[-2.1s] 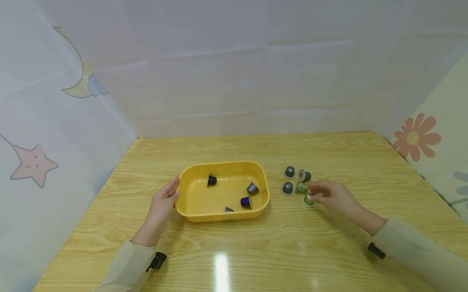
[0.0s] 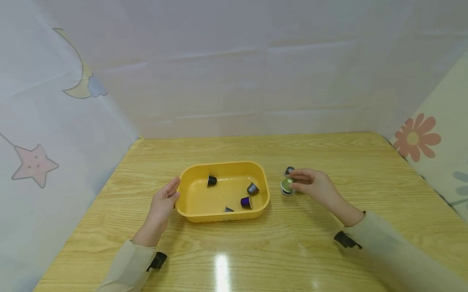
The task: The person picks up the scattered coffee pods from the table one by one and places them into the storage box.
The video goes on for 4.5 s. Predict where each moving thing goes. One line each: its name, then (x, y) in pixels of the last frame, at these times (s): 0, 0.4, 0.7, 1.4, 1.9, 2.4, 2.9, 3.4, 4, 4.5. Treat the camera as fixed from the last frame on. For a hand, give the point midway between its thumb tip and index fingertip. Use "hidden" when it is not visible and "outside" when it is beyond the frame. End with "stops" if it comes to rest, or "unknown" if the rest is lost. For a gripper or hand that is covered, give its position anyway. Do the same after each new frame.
green coffee pod: (287, 185) (280, 181) (275, 180) (261, 177) (253, 178) (240, 182) (229, 187) (215, 192) (207, 198) (204, 210)
right hand: (294, 180) (288, 177) (283, 176) (269, 173) (260, 176) (247, 179) (234, 186) (220, 189) (212, 196) (219, 196)

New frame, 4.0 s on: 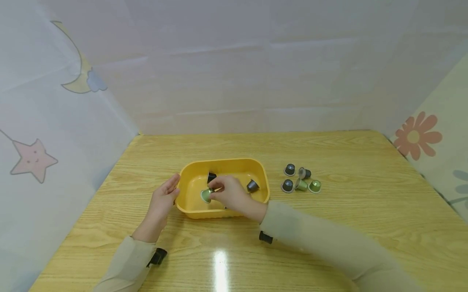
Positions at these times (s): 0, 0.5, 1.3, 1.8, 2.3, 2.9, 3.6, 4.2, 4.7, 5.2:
green coffee pod: (207, 195) (204, 206) stops
right hand: (212, 193) (219, 193) (253, 183) (276, 178) (292, 178) (307, 177) (318, 178) (321, 179) (321, 182) (320, 186)

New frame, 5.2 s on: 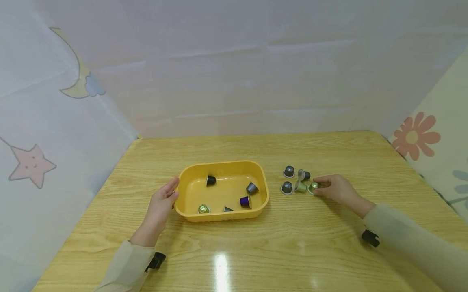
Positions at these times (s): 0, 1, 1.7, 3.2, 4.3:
green coffee pod: (314, 187) (309, 175) (299, 169) (266, 166) (243, 175)
right hand: (319, 188) (314, 173) (305, 167) (273, 164) (249, 173)

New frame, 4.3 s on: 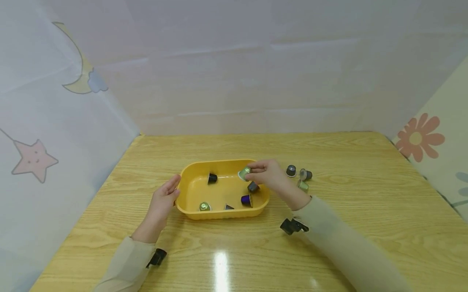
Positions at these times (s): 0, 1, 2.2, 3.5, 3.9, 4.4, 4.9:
green coffee pod: (245, 174) (212, 189) stops
right hand: (251, 171) (247, 179) (289, 168) (310, 181) (309, 185) stops

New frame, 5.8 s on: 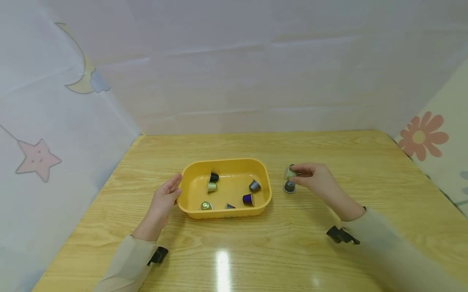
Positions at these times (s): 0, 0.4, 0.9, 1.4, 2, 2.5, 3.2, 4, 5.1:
green coffee pod: (290, 173) (275, 174) (260, 178) (248, 185) (215, 193) stops
right hand: (295, 174) (280, 175) (265, 179) (253, 185) (250, 187) (266, 179) (295, 172) (296, 176) (293, 184)

